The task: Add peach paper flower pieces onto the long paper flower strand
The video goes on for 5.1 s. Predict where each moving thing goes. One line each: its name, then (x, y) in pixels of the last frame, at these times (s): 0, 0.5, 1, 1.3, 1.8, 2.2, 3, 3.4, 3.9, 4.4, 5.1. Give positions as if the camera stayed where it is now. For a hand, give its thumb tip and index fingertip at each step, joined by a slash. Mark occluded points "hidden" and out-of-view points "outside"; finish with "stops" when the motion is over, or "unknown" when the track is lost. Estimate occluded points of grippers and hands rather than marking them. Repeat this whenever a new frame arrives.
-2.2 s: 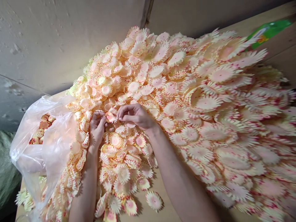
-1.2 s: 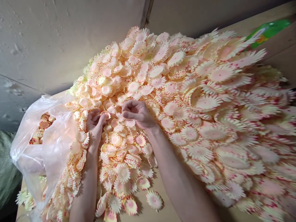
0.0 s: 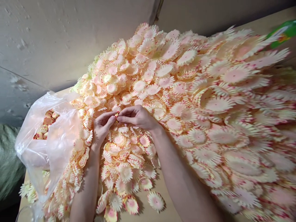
small stack of peach paper flower pieces: (117, 115) (113, 114) (115, 118) (106, 115) (111, 115) (114, 116) (112, 118) (113, 117) (118, 117) (108, 117) (114, 117)
left hand: (116, 118)/(116, 113) (111, 114)/(108, 111) (110, 116)/(109, 117) (107, 115)/(108, 115) (108, 115)/(109, 114) (114, 117)/(114, 116) (110, 114)/(110, 118) (110, 115)/(111, 118) (116, 117)/(117, 119) (108, 113)/(108, 118) (115, 117)/(116, 117)
right hand: (119, 121)/(118, 119) (118, 120)/(119, 120) (121, 125)/(122, 125) (124, 129)/(125, 130) (124, 120)/(132, 121) (117, 121)/(116, 120) (126, 122)/(127, 123) (122, 121)/(124, 125) (117, 116)/(122, 125) (118, 120)/(125, 124) (114, 122)/(116, 122)

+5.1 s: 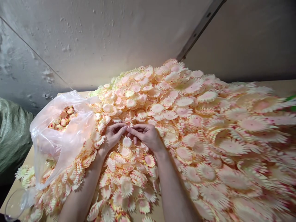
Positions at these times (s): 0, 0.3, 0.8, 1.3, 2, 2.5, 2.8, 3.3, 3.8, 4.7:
left hand: (128, 127)/(129, 128) (125, 125)/(125, 124) (124, 123)/(123, 121) (127, 127)/(128, 124) (130, 129)/(128, 124) unknown
right hand: (127, 132)/(127, 132) (130, 130)/(130, 133) (131, 131)/(131, 134) (128, 131)/(128, 129) (131, 130)/(130, 131) (139, 134)/(137, 135) (135, 130)/(131, 130) (130, 131)/(129, 129) (130, 132)/(128, 129) (131, 129)/(128, 128)

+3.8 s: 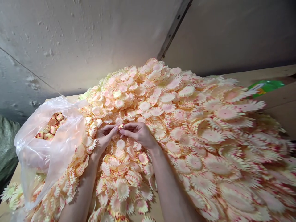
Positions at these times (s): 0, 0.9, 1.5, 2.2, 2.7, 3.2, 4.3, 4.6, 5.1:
small stack of peach paper flower pieces: (121, 127) (121, 126) (118, 125) (116, 126) (119, 125) (120, 124) (113, 127) (115, 128) (119, 126)
peach paper flower piece: hidden hidden hidden (121, 133) (121, 143) (121, 143) hidden hidden hidden
left hand: (119, 128)/(120, 126) (119, 127)/(120, 126) (118, 125)/(115, 125) (112, 124)/(114, 125) (116, 125)/(116, 125) (119, 126)/(119, 125) (112, 123)/(112, 125) (115, 124)/(114, 126) (116, 126)/(117, 126)
right hand: (121, 133)/(119, 130) (122, 130)/(119, 129) (121, 130)/(121, 132) (126, 135)/(127, 138) (120, 130)/(119, 129) (121, 129)/(119, 129) (124, 137)/(122, 137) (119, 133)/(120, 137) (119, 131)/(118, 130)

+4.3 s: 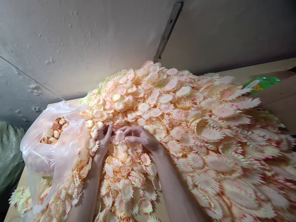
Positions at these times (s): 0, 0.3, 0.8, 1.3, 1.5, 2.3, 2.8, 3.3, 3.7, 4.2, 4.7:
small stack of peach paper flower pieces: (114, 129) (116, 131) (120, 128) (121, 128) (118, 129) (112, 129) (118, 128) (122, 127) (122, 127) (121, 126) (116, 128)
left hand: (113, 125)/(113, 128) (115, 126)/(115, 128) (117, 129)/(118, 128) (121, 131)/(119, 127) (116, 126)/(116, 127) (113, 125)/(112, 126) (114, 125)/(113, 128) (121, 129)/(120, 128) (119, 129)/(119, 128) (118, 128)/(118, 128) (114, 125)/(114, 124)
right hand: (125, 139)/(124, 139) (120, 136)/(121, 139) (121, 133)/(119, 132) (122, 131)/(121, 132) (121, 134)/(123, 135) (126, 140)/(126, 140) (122, 135)/(122, 138) (122, 132)/(120, 132) (122, 132)/(120, 133) (122, 131)/(119, 132) (122, 135)/(121, 135)

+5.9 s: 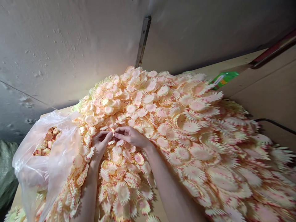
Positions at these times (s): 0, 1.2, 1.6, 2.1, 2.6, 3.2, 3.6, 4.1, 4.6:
small stack of peach paper flower pieces: (113, 131) (113, 131) (104, 132) (112, 131) (113, 129) (112, 131) (112, 131) (113, 131) (111, 131)
left hand: (113, 133)/(111, 134) (111, 132)/(111, 135) (102, 128)/(107, 131) (109, 131)/(109, 132) (111, 132)/(111, 132) (111, 132)/(108, 131) (108, 132)/(107, 132) (112, 133)/(109, 132) (110, 131)/(107, 132)
right hand: (114, 136)/(111, 137) (114, 136)/(115, 138) (119, 140)/(121, 143) (113, 135)/(117, 136) (113, 138)/(112, 136) (113, 133)/(113, 135) (114, 134)/(116, 135) stops

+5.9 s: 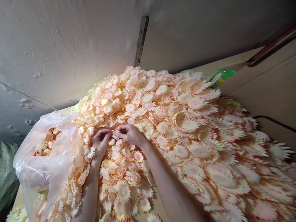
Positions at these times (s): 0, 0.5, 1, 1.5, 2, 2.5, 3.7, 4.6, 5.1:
right hand: (112, 135)/(118, 138) (115, 131)/(123, 142) (113, 134)/(111, 134) (114, 136)/(112, 135) (114, 134)/(112, 135) (114, 136)/(114, 137) (113, 136)/(112, 137) (113, 135)/(114, 137) (114, 137)/(118, 141)

